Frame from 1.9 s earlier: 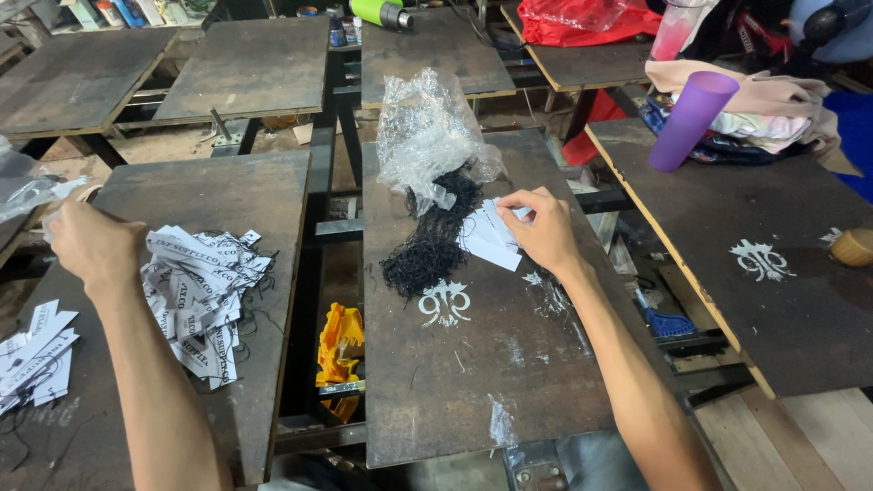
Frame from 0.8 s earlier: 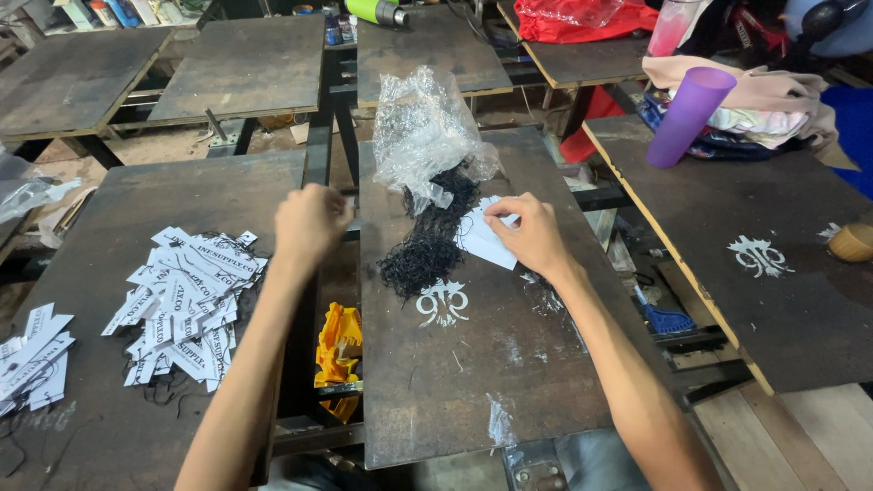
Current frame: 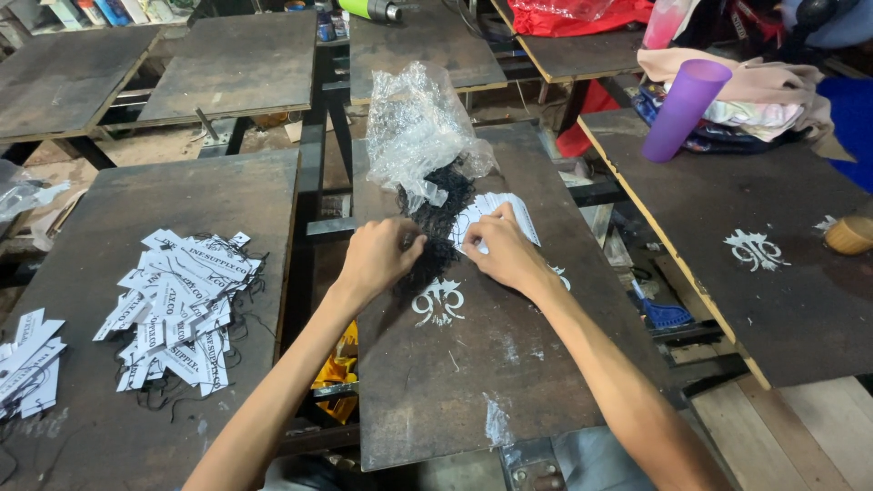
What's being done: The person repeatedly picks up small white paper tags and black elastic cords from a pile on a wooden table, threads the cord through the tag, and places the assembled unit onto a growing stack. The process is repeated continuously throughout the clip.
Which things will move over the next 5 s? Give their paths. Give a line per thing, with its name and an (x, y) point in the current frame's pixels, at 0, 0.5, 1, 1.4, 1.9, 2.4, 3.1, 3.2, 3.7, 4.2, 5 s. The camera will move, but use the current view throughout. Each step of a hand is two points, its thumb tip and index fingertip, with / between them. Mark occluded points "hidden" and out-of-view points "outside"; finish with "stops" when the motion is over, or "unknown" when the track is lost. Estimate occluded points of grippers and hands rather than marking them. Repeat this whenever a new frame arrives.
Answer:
black elastic cord: (456, 245) (453, 227) (473, 212) (479, 206) (471, 213) (468, 216) (464, 215) (463, 218) (449, 231) (449, 242) (412, 208)
left hand: (418, 238)/(419, 232) (445, 252)/(451, 244) (434, 256)/(425, 246) (399, 236)/(394, 236) (455, 260)/(446, 255) (439, 243)/(441, 240) (448, 259)/(452, 251) (447, 247)/(450, 235) (451, 242)/(458, 214) (447, 247)/(456, 234) (416, 207)/(421, 196)
right hand: (468, 248)/(469, 251) (470, 206)/(469, 208) (513, 173)/(511, 179) (534, 165)/(531, 169) (530, 167)/(526, 168) (535, 164)/(530, 164) (541, 161)/(537, 161) (522, 168)/(520, 170) (458, 233)/(456, 229) (457, 244)/(454, 239) (482, 263)/(486, 248)

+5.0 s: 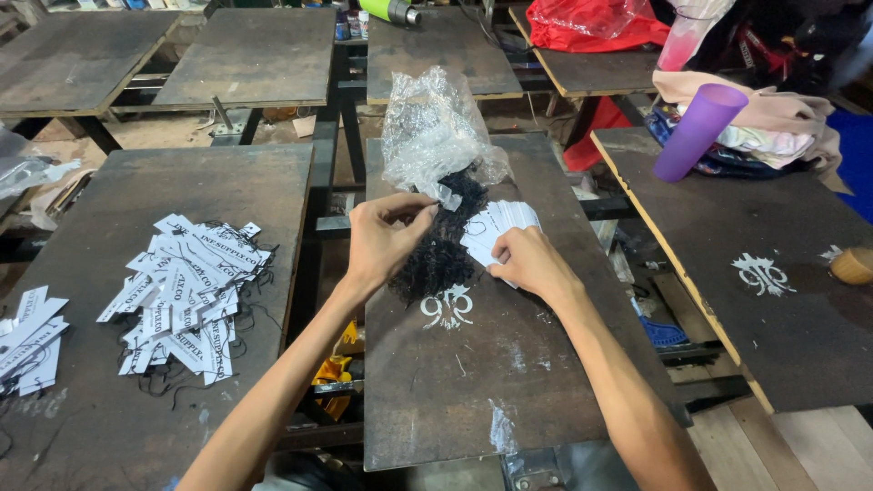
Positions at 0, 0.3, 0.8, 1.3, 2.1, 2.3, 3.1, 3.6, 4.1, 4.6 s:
white printed paper tag: (482, 251) (478, 244) (489, 240) (471, 243) (474, 246) (473, 243) (482, 247) (467, 224) (446, 203) (423, 186)
black elastic cord: (431, 213) (429, 212) (428, 223) (440, 227) (446, 230) (447, 229) (454, 236) (431, 218) (410, 201) (384, 185)
left hand: (435, 212)/(441, 202) (433, 211)/(434, 197) (430, 220)/(434, 211) (442, 227)/(449, 219) (445, 233)/(457, 223) (442, 231)/(452, 222) (454, 238)/(455, 236) (432, 215)/(434, 215) (410, 194)/(411, 197) (381, 179)/(384, 182)
right hand: (492, 272)/(496, 257) (492, 268)/(500, 257) (496, 240)/(495, 237) (476, 236)/(468, 235) (476, 239)/(467, 236) (476, 238)/(470, 230) (472, 229)/(471, 227) (510, 202)/(511, 203) (536, 187)/(537, 186) (532, 198)/(533, 195)

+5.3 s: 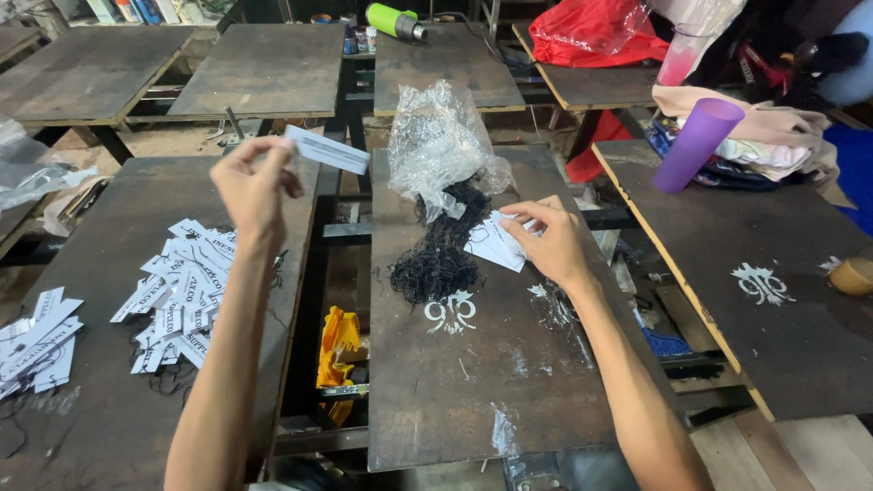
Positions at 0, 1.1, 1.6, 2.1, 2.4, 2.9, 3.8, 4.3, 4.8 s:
white printed paper tag: (326, 149) (165, 236) (170, 240) (177, 244) stops
black elastic cord: hidden hidden hidden hidden hidden (472, 244) (494, 230) (496, 231) (480, 234)
left hand: (291, 143)/(293, 143) (129, 221)/(132, 222) (178, 193)/(186, 209) (395, 222)/(385, 225) (433, 245)/(422, 247) (463, 273)/(471, 265) (457, 265)/(460, 251) (446, 270)/(431, 267) (447, 261)/(445, 251)
right hand: (503, 225)/(504, 213) (508, 223)/(507, 214) (506, 227)/(506, 218) (488, 282)/(484, 279) (485, 277)/(485, 277) (498, 221)/(492, 223) (546, 191)/(541, 189) (551, 194)/(546, 191) (498, 232)/(492, 222)

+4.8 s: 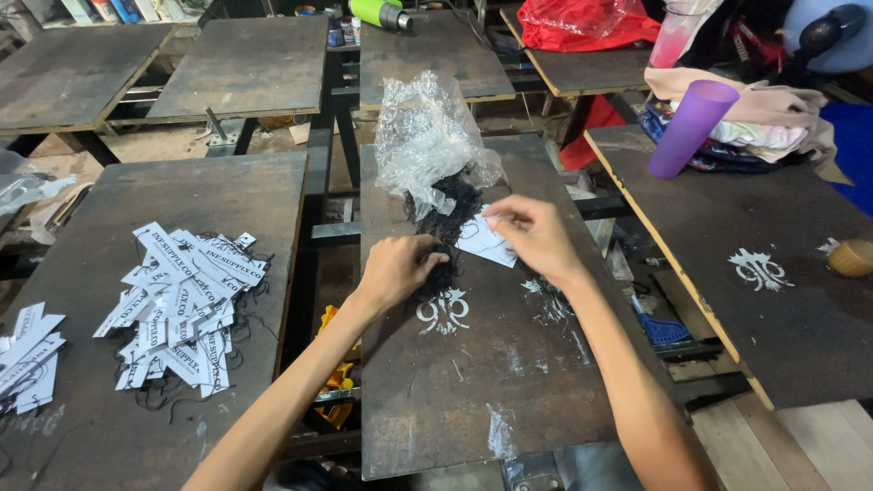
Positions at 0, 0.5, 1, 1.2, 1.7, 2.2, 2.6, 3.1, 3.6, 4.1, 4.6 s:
black elastic cord: (471, 228) (454, 252) (453, 252) (460, 243) (454, 242) (454, 238) (456, 231) (459, 217) (450, 243) (457, 252) (451, 240)
left hand: (439, 257)/(437, 246) (441, 256)/(447, 247) (446, 260)/(448, 253) (445, 253)/(447, 248) (434, 260)/(434, 239) (443, 252)/(445, 243) (440, 239)/(447, 232) (419, 234)/(421, 229) (452, 232)/(460, 228) (463, 247)/(466, 242) (446, 234)/(445, 229)
right hand: (489, 225)/(483, 215) (460, 252)/(457, 247) (462, 251)/(460, 250) (474, 242)/(474, 242) (469, 237)/(469, 237) (465, 234)/(466, 233) (470, 227)/(467, 220) (494, 212)/(487, 201) (454, 245)/(465, 212) (459, 248)/(507, 172) (464, 240)/(486, 180)

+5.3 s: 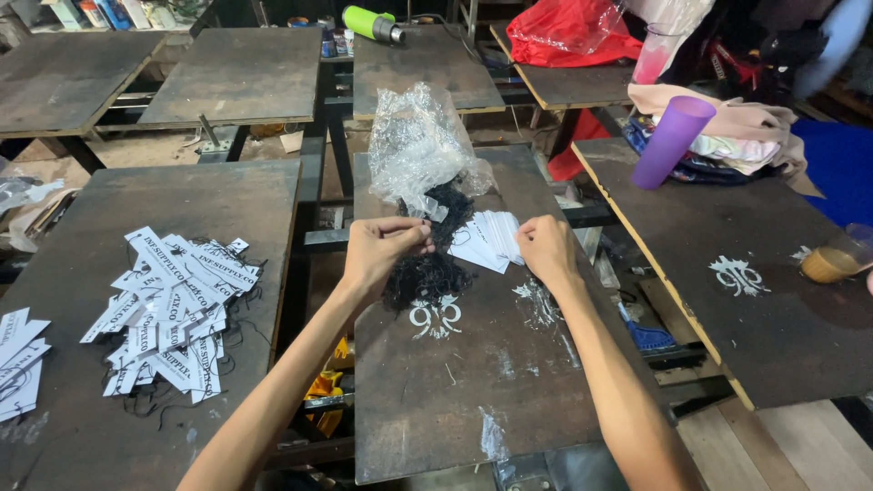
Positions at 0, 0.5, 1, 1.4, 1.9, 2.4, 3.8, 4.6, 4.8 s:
white printed paper tag: (514, 235) (517, 226) (464, 232) (452, 235) (450, 237) (447, 239) (452, 244) (461, 238) (458, 233)
black elastic cord: (428, 232) (430, 235) (436, 242) (434, 242) (434, 242) (434, 243) (443, 248) (433, 235) (426, 232)
left hand: (430, 230)/(428, 220) (430, 232)/(428, 223) (434, 240)/(433, 233) (436, 240)/(437, 235) (435, 240)/(438, 238) (433, 241)/(437, 241) (445, 248)/(450, 239) (430, 239)/(435, 233) (424, 234)/(429, 232)
right hand: (522, 237)/(517, 239) (524, 226)/(523, 219) (475, 230)/(469, 224) (463, 237)/(454, 232) (460, 238)/(452, 236) (459, 239)/(451, 238) (456, 239)/(447, 237) (470, 227)/(472, 228) (477, 221)/(480, 222)

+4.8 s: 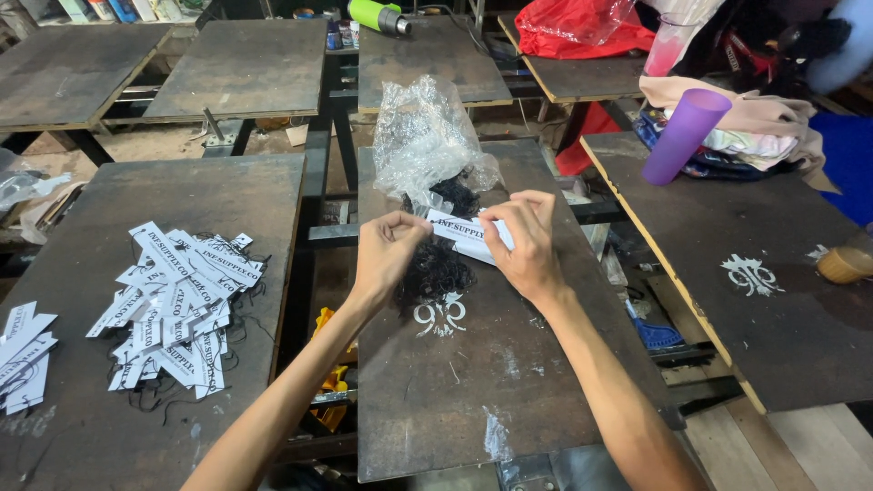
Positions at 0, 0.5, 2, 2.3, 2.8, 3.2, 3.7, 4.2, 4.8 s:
white printed paper tag: (462, 229) (447, 212) (360, 175) (244, 180) (148, 240) (152, 253) stops
black elastic cord: (430, 228) (411, 216) (325, 174) (217, 198) hidden hidden hidden hidden hidden
left hand: (427, 231)/(432, 229) (410, 215)/(414, 212) (330, 171)/(330, 166) (210, 159)/(204, 149) (106, 225)/(112, 215) (94, 214)/(91, 213) (223, 183)/(230, 182) (349, 203)/(350, 199) (377, 211)/(377, 208)
right hand: (481, 218)/(485, 218) (510, 198)/(512, 201) (486, 216)/(488, 215) (485, 221)/(487, 216) (486, 220)/(487, 216) (486, 219)/(489, 216) (486, 237)/(483, 235) (476, 284)/(478, 286) (468, 262)/(478, 264)

